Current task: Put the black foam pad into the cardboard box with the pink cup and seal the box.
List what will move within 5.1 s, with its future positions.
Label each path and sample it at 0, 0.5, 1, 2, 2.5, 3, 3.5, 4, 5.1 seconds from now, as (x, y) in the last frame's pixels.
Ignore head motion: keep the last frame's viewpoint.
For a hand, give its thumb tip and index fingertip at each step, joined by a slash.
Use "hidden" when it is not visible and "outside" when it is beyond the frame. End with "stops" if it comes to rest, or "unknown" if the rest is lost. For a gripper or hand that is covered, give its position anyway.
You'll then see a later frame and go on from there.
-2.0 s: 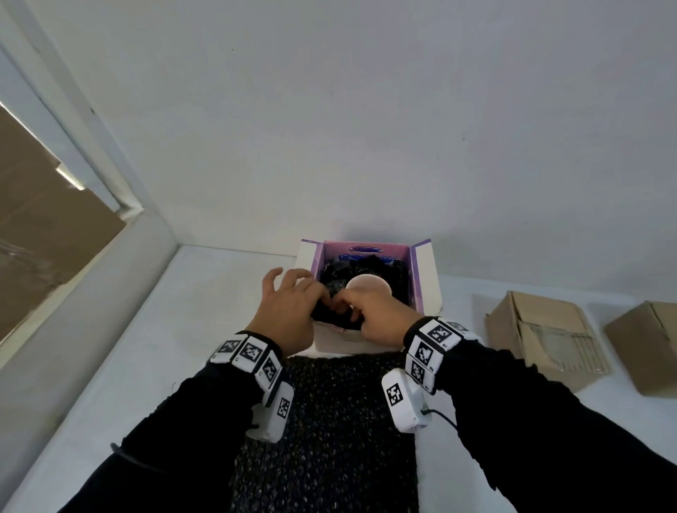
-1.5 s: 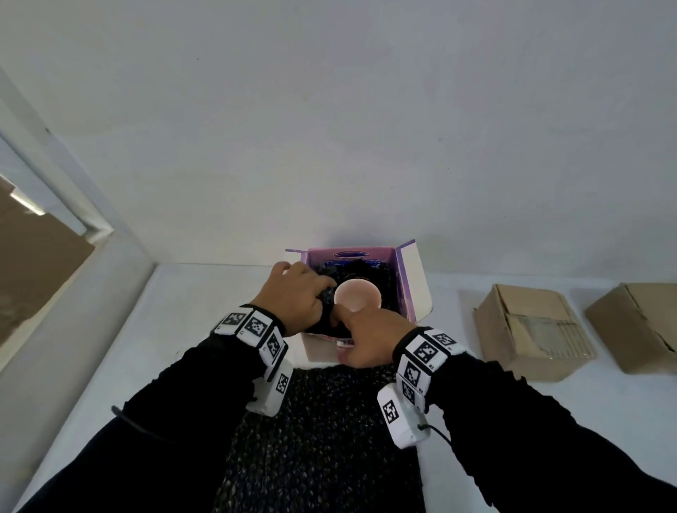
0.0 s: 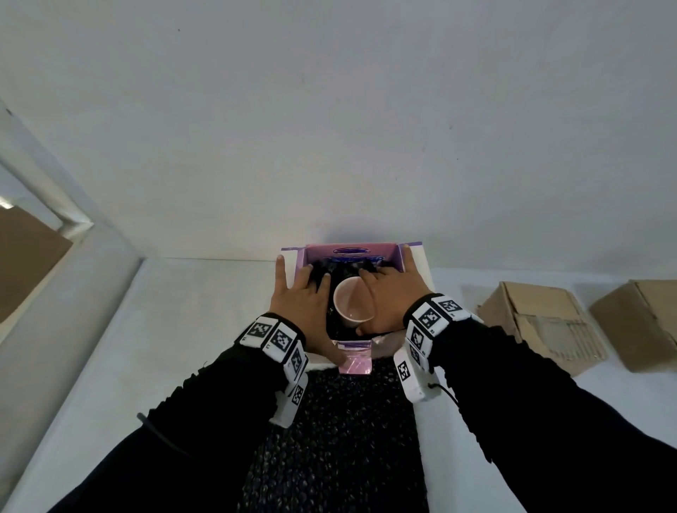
black foam pad: (338, 441) (338, 441) (338, 441) outside (337, 316) (348, 227) (350, 269) (348, 275) (356, 279)
left hand: (355, 361)/(327, 270) (356, 356)/(331, 277) (324, 369)/(315, 370) (323, 455)/(309, 428) (276, 271)/(268, 274) (307, 285)/(327, 258) (352, 325)/(327, 320) (353, 332)/(337, 338) (309, 301)/(330, 281)
right hand: (353, 329)/(362, 266) (359, 324)/(364, 269) (386, 356)/(380, 335) (352, 442)/(361, 400) (395, 234)/(402, 202) (423, 282)/(426, 258) (368, 284)/(388, 293) (358, 332)/(371, 325) (419, 292)/(396, 271)

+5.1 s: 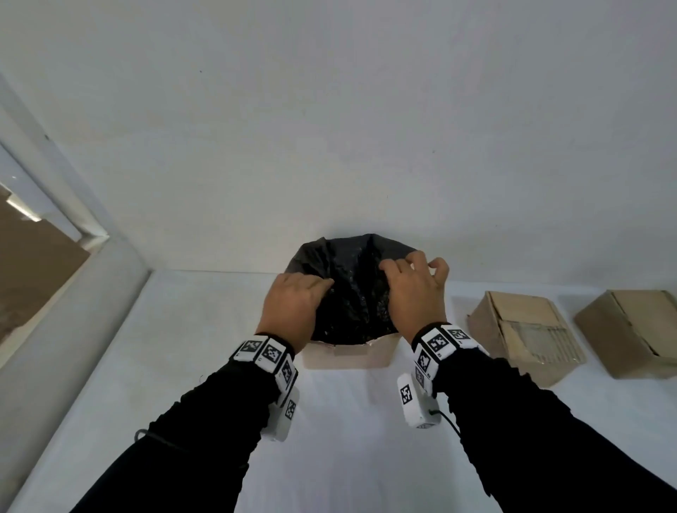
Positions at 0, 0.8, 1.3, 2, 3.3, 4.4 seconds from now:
black foam pad: (351, 288) (349, 288) (345, 288) (336, 291) (339, 302) (344, 307)
left hand: (308, 307)/(327, 288) (325, 318)/(314, 315) (319, 321)/(316, 324) (299, 264)/(283, 251) (306, 274)/(321, 270) (312, 292)/(315, 286)
right hand: (409, 297)/(387, 279) (386, 304)/(390, 313) (391, 307)/(386, 304) (380, 261)/(370, 253) (366, 277)/(361, 266) (379, 295)/(377, 289)

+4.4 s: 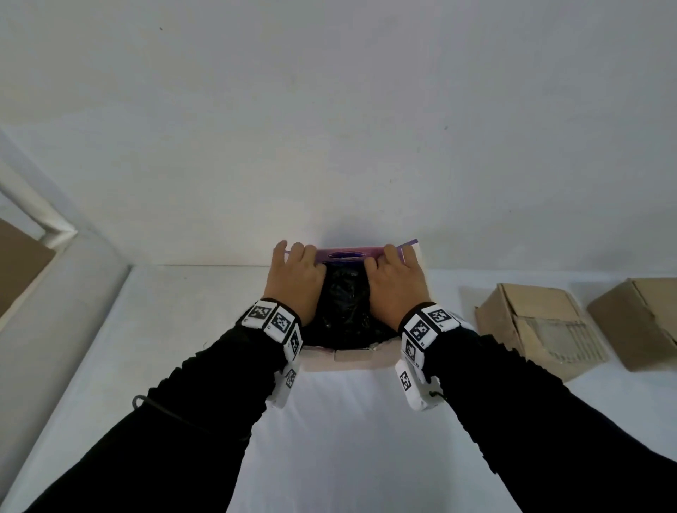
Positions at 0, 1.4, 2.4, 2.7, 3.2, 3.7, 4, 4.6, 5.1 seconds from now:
black foam pad: (344, 305) (348, 312) (327, 307) (341, 303) (338, 306) (336, 299) (340, 301) (342, 310) (333, 309)
left hand: (308, 290)/(311, 282) (344, 360)/(322, 363) (322, 345)/(301, 347) (318, 347)/(300, 359) (318, 345)/(304, 347) (315, 344)/(312, 339) (318, 345)/(312, 346) (334, 343)/(320, 349) (322, 338)/(318, 286)
right hand: (382, 291)/(380, 284) (355, 354)/(372, 357) (348, 304)/(338, 302) (331, 319)/(301, 307) (334, 303)/(320, 290) (360, 288)/(366, 267) (365, 295)/(378, 291) (360, 337)/(376, 341) (353, 326)/(351, 287)

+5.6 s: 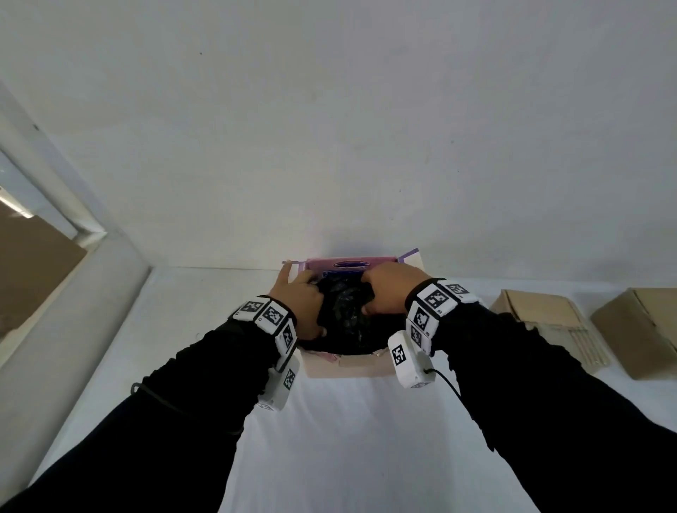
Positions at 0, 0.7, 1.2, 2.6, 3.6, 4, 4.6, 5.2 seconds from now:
black foam pad: (346, 312) (360, 348) (360, 348) (360, 348) hidden hidden hidden hidden
cardboard box with pink-purple interior: hidden (361, 353) (360, 354) (376, 385) (373, 378) (374, 377) (373, 375) (375, 345)
left hand: (328, 328)/(326, 292) (307, 324)/(303, 311) (299, 356)/(318, 341) (334, 384)/(318, 367) (337, 422)/(345, 416) (357, 426)/(348, 420) (358, 423)/(343, 414) (354, 372)/(341, 365)
right hand: (364, 309)/(369, 291) (413, 324)/(416, 298) (402, 312)/(415, 300) (433, 380)/(433, 363) (386, 426)/(392, 421) (387, 419)/(390, 407) (388, 411)/(397, 402) (388, 389)/(393, 365)

